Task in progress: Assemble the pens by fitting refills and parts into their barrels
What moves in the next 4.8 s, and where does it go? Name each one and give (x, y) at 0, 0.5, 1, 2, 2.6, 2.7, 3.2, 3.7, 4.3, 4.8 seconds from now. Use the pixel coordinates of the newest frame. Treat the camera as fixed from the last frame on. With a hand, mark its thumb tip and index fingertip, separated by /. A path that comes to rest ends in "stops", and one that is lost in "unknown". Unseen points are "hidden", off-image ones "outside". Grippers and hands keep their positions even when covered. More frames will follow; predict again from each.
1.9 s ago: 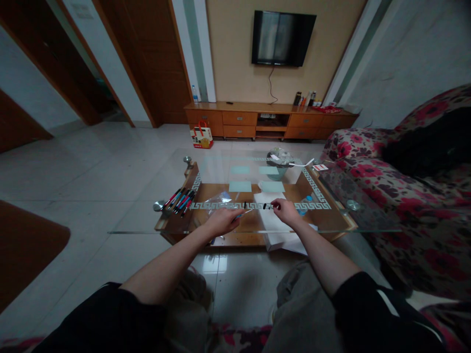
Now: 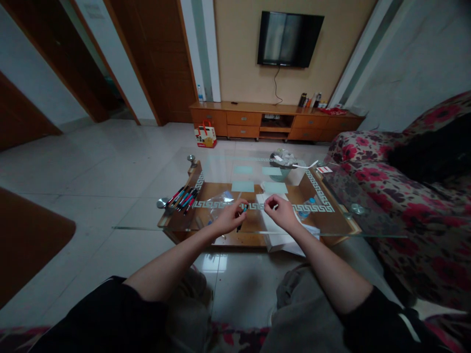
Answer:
blue and black pen barrel: (241, 221) (241, 219) (244, 210) (247, 211) (252, 209) (253, 211) (252, 218) (254, 217) stops
left hand: (248, 215)/(249, 206) (245, 208)/(241, 206) (242, 205)/(244, 207) (240, 205)/(238, 205) (238, 206)/(234, 203) (238, 208)/(235, 204) (243, 216)/(241, 214) stops
right hand: (266, 206)/(266, 206) (262, 215)/(260, 217) (252, 214)/(248, 206) (250, 216)/(244, 210) (253, 213)/(250, 210) (254, 215)/(250, 213) (262, 221)/(256, 218) (260, 220)/(259, 219) (265, 217)/(263, 214) (278, 210)/(277, 210)

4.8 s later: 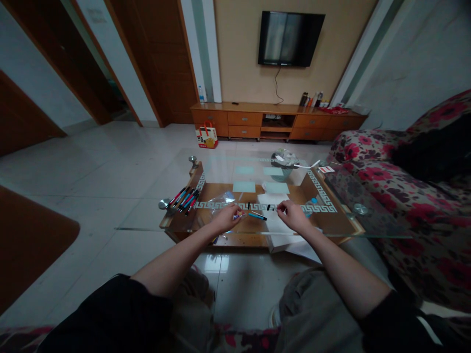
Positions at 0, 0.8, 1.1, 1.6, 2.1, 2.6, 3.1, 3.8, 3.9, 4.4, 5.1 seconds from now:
blue and black pen barrel: (257, 216) (257, 216) (257, 216) (256, 215) (257, 215) (258, 217) (259, 204) (263, 204) (264, 205) (266, 205) (263, 208)
left hand: (243, 218)/(242, 215) (236, 222)/(240, 212) (233, 218)/(236, 211) (239, 219)/(243, 216) (233, 224)/(241, 214) (234, 216)/(235, 218) (237, 216)/(237, 219) (241, 208)/(240, 211) (241, 207)/(240, 210) (245, 207)/(244, 209) (246, 208)/(244, 210)
right hand: (280, 211)/(278, 211) (282, 206)/(282, 209) (284, 207)/(284, 209) (265, 220)/(261, 217) (264, 221)/(260, 218) (264, 220)/(262, 220) (262, 209)/(262, 209) (263, 210)/(264, 208) (264, 210)/(266, 208) (264, 209)/(265, 208) (262, 209)/(260, 204)

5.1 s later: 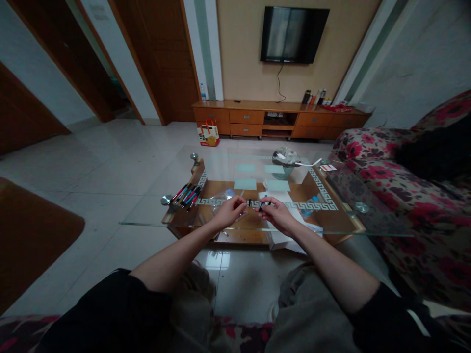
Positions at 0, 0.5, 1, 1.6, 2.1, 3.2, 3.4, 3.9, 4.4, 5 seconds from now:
blue and black pen barrel: (264, 205) (262, 202) (253, 215) (254, 215) (253, 213) (246, 211) (246, 211) (247, 211) (248, 213) (251, 218)
thin white pen refill: hidden hidden hidden hidden hidden (258, 210) (259, 212) (260, 212) (264, 209) (269, 202)
left hand: (247, 205)/(245, 206) (248, 204)/(246, 204) (251, 203)/(248, 202) (254, 207)/(253, 206) (256, 213)/(255, 210) (251, 205)/(248, 204) (251, 204)/(248, 204) (251, 205)/(249, 204) (252, 205)/(249, 204) (255, 213)/(253, 213)
right hand: (263, 205)/(261, 201) (261, 208)/(260, 200) (254, 220)/(254, 225) (254, 219)/(255, 224) (254, 218)/(252, 220) (271, 216)/(269, 216) (271, 216)/(270, 218) (271, 221)/(271, 224) (267, 209)/(267, 212) (268, 203)/(268, 202)

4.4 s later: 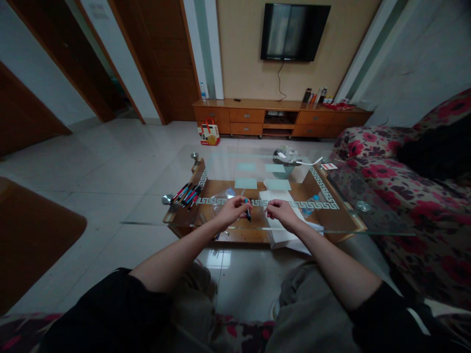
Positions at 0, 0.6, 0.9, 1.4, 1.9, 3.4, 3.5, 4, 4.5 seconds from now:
blue and black pen barrel: (248, 212) (251, 217) (251, 220) (249, 222) (249, 223) (250, 224) (250, 224) (252, 227) (254, 228)
left hand: (252, 204)/(250, 203) (255, 212)/(254, 212) (257, 216)/(256, 215) (257, 218)/(257, 217) (258, 218)/(257, 222) (259, 216)/(260, 216) (259, 217)/(260, 216) (259, 222)/(256, 211) (259, 222)/(260, 209)
right hand: (267, 208)/(267, 211) (268, 202)/(268, 201) (268, 199)/(269, 199) (270, 197)/(269, 198) (264, 202)/(262, 200) (260, 205)/(259, 205) (260, 206)/(258, 205) (257, 209)/(258, 213) (255, 212)/(255, 216)

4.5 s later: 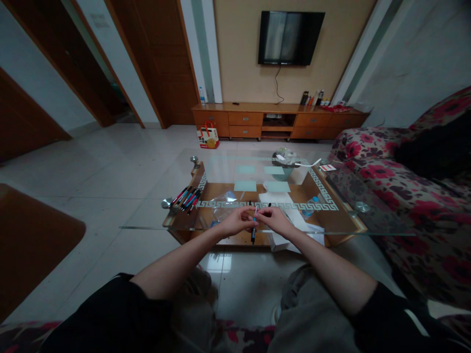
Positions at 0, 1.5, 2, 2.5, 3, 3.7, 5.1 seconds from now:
left hand: (259, 225)/(259, 212) (257, 221)/(257, 214) (259, 228)/(260, 224) stops
right hand: (255, 215)/(255, 219) (283, 203)/(281, 204) (266, 204)/(266, 203) (264, 205)/(263, 204) stops

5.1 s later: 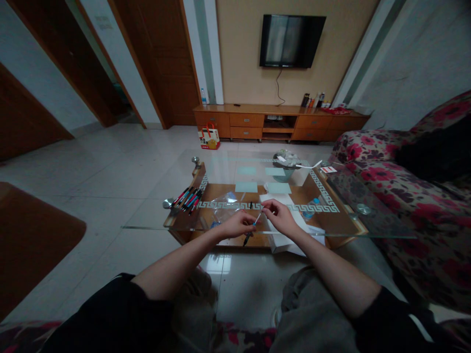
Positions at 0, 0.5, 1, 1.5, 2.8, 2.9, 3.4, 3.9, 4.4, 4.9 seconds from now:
thin white pen refill: (258, 217) (258, 217) (258, 217) (258, 218) (256, 217) (255, 216) (252, 214) (250, 212) stops
left hand: (258, 230)/(261, 227) (258, 230)/(261, 226) (258, 230)/(260, 228) (258, 230)/(261, 228) (260, 231)/(257, 231) (259, 229)/(258, 228) (258, 224)/(257, 223) (254, 223)/(253, 223) stops
right hand: (264, 210)/(262, 206) (265, 209)/(263, 205) (264, 210)/(262, 206) (264, 211)/(261, 207) (256, 217)/(256, 209) (259, 213)/(258, 206) (283, 198)/(281, 200) (268, 206)/(260, 200) (253, 211)/(246, 202) (255, 210)/(248, 202)

